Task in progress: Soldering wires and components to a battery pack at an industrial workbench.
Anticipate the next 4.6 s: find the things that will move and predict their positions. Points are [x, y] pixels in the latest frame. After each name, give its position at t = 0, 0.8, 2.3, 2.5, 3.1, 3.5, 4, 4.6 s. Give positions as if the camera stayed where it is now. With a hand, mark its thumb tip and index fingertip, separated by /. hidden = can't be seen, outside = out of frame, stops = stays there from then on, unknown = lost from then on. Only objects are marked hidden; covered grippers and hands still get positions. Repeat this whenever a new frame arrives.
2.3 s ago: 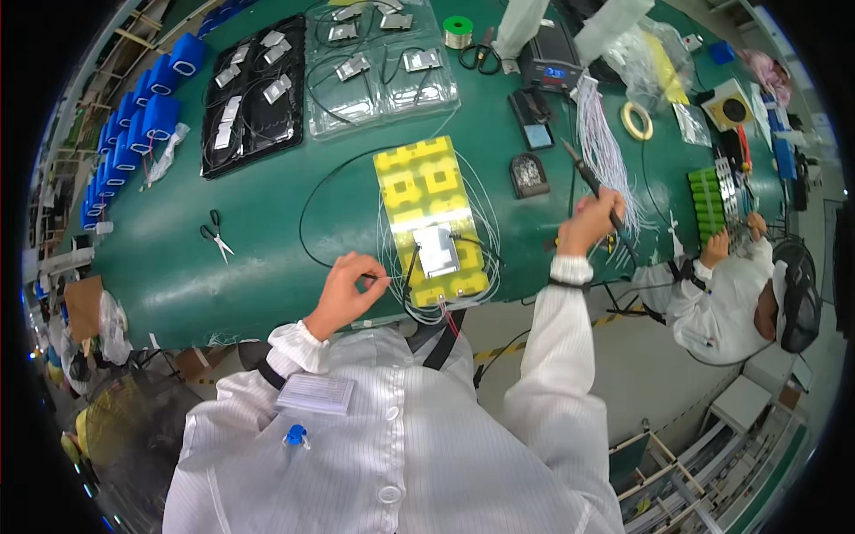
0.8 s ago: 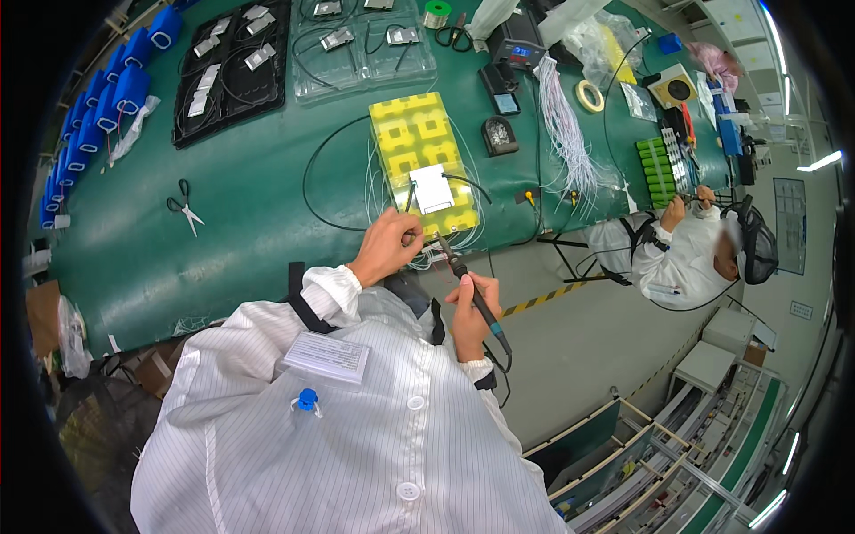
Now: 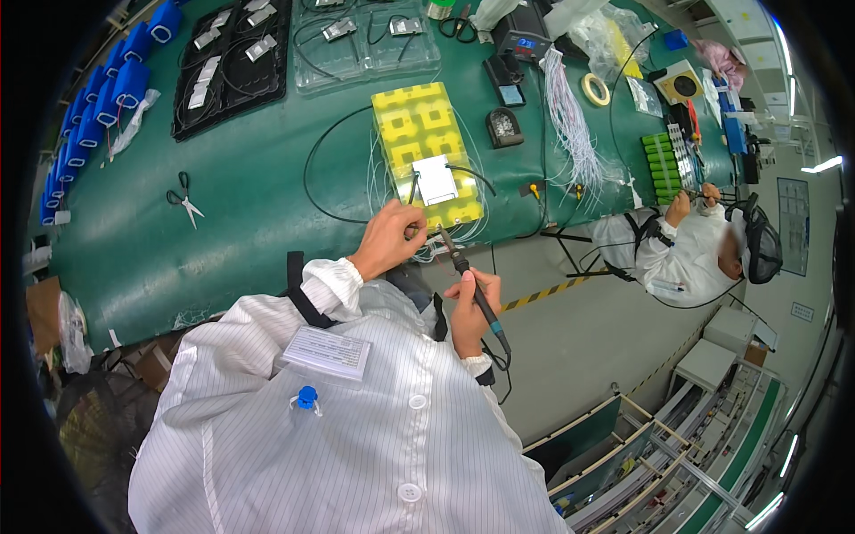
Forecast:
black soldering iron: [472, 282] [481, 283] [538, 116] [538, 116] [538, 116] hidden hidden hidden
long thin black wire: [306, 164] [303, 165] [275, 121] [275, 121] [275, 121] hidden hidden hidden
left hand: [421, 231]/[418, 228] [418, 230]/[414, 228] [348, 328]/[337, 315] [358, 310]/[351, 295] [400, 311]/[399, 295] [488, 356]/[486, 343] [590, 309]/[588, 299] [653, 299]/[650, 292]
right hand: [467, 275]/[469, 273] [479, 276]/[480, 274] [490, 95]/[482, 93] [538, 137]/[529, 135] [757, 430]/[750, 419] [740, 410]/[737, 411] [745, 348]/[743, 355] [778, 281]/[776, 284]

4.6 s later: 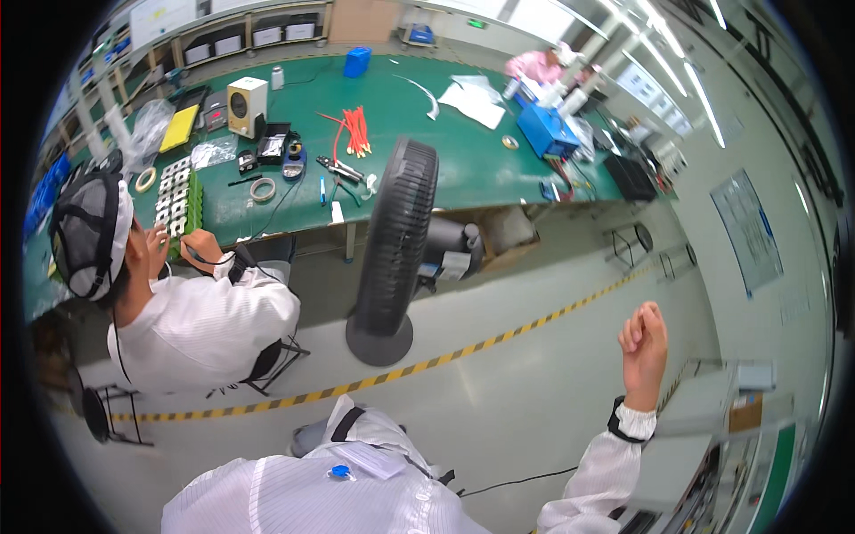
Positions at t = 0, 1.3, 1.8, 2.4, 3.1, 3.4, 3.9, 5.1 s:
bundle of red wires: [355, 131] [351, 127] [360, 124] [541, 154] [364, 422] [252, 457] [75, 428] [48, 251]
left hand: [312, 423]/[316, 413] [467, 380]/[456, 382] [477, 385]/[467, 386] [488, 463]/[480, 460] [310, 511]/[320, 508] [228, 520]/[234, 511] [86, 432]/[91, 425] [54, 255]/[53, 250]
right hand: [647, 304]/[645, 320] [337, 151]/[357, 129] [358, 115]/[355, 117] [534, 143]/[532, 152] [383, 432]/[388, 427] [271, 464]/[277, 454] [94, 448]/[91, 440] [72, 338]/[75, 338]

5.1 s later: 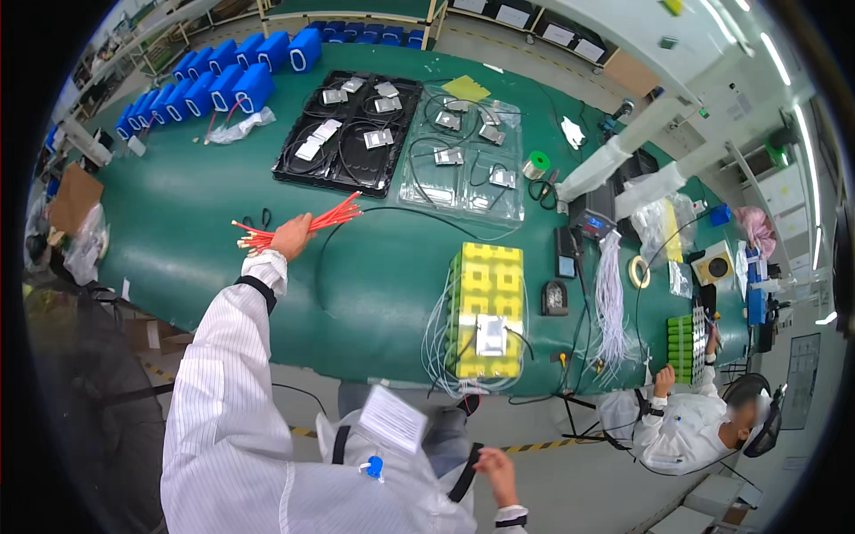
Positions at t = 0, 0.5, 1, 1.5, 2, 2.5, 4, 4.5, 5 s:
black soldering iron: [576, 259] [576, 259] [576, 259] [576, 259] [576, 259] [598, 274] [510, 434] stops
bundle of red wires: [302, 227] [328, 214] [325, 222] stops
single red wire: hidden hidden [342, 230] [397, 314] [406, 356] [422, 362] [448, 346] stops
left hand: [316, 235]/[309, 222] [292, 215]/[296, 209] [337, 239]/[344, 229] [394, 317]/[399, 317] [412, 357]/[414, 359] [437, 364]/[433, 366] [466, 368]/[471, 371] stops
right hand: [484, 458]/[481, 451] [372, 463]/[374, 453] [373, 456]/[373, 453] [436, 401]/[437, 400] [577, 324]/[572, 317] [600, 273]/[603, 274] [498, 422]/[511, 420] stops

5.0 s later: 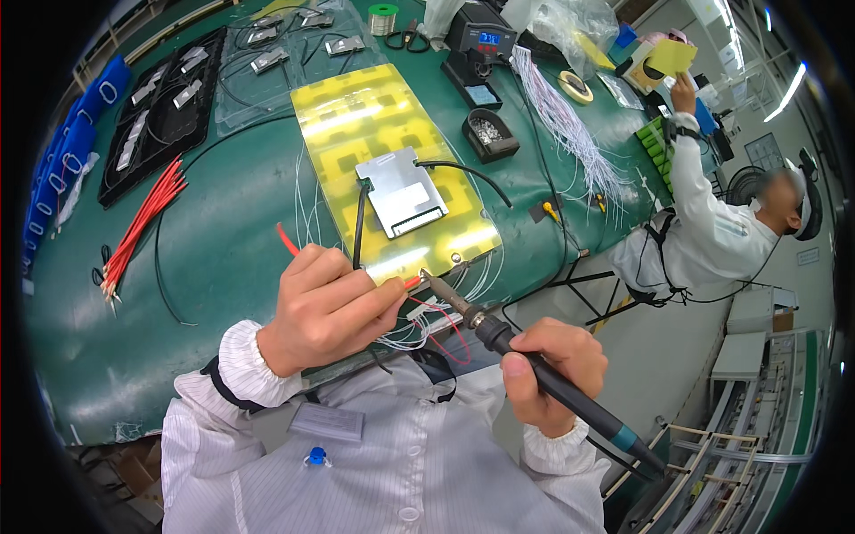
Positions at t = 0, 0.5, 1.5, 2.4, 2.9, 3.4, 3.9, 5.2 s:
black soldering iron: [537, 366] [538, 365] [554, 342] [554, 347] [553, 350] [550, 355] [547, 359] [554, 340]
right hand: [500, 360]/[528, 339] [503, 357]/[528, 335] [528, 335]/[541, 319] [511, 344]/[533, 327] [516, 347]/[534, 327] [513, 353]/[531, 330] [512, 359]/[533, 335] [535, 338]/[540, 320]

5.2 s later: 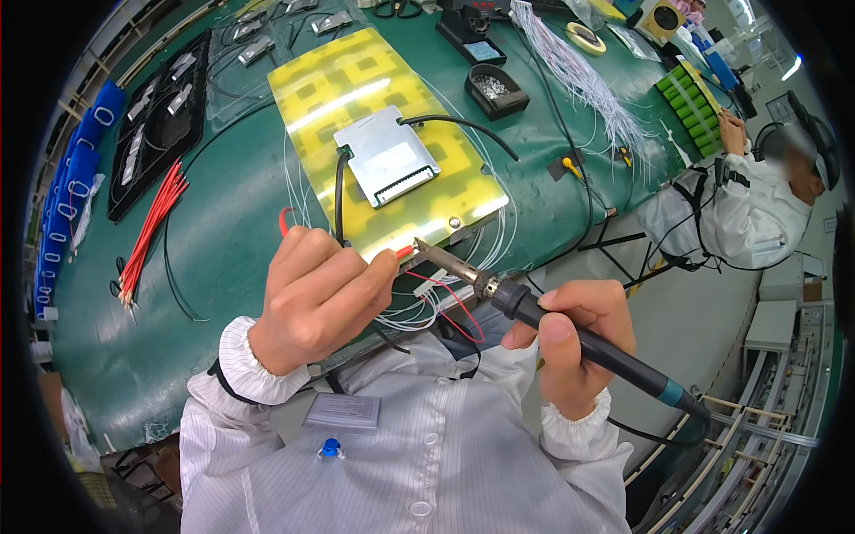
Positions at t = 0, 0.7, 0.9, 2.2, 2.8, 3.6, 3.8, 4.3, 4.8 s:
black soldering iron: [561, 328] [560, 330] [558, 332] [554, 332] [557, 327] [560, 330] [577, 329] [585, 324] [594, 324]
right hand: [547, 319]/[556, 295] [543, 326]/[558, 298] [537, 330]/[556, 299] [520, 333]/[544, 307] [532, 334]/[551, 300] [531, 333]/[550, 305] [552, 332]/[571, 302] [572, 332]/[588, 298] [587, 337]/[600, 297]

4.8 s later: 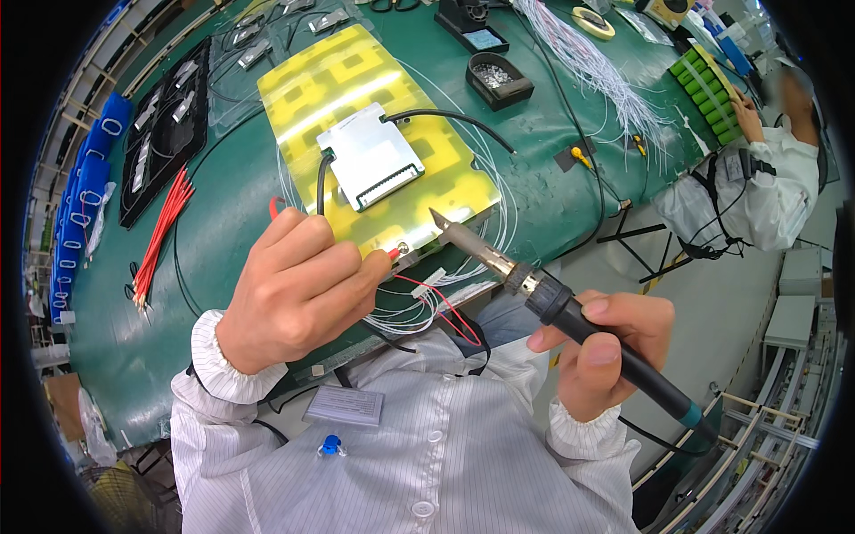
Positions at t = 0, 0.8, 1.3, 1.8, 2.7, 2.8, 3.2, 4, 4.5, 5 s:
black soldering iron: [590, 334] [616, 316] [617, 317] [621, 316] [631, 312] [634, 303] [637, 276] [635, 248] [650, 233] [643, 201]
single red wire: [315, 254] [314, 253] [315, 253] [315, 254] [308, 284] [309, 288] [312, 294] [305, 304] [341, 314] [346, 328]
left hand: [350, 285]/[376, 256] [353, 282]/[374, 255] [356, 281]/[376, 256] [354, 285]/[378, 256] [337, 294]/[369, 260] [330, 296]/[365, 258] [328, 296]/[351, 249] [328, 312]/[348, 260] [321, 329]/[312, 329] [271, 340]/[265, 344]
right hand: [580, 350]/[600, 303] [644, 348]/[635, 287] [645, 347]/[634, 290] [647, 347]/[636, 291] [657, 336]/[643, 284] [660, 322]/[642, 278] [665, 287]/[640, 257] [667, 259]/[642, 231] [676, 257]/[660, 223] [649, 222]/[639, 196]

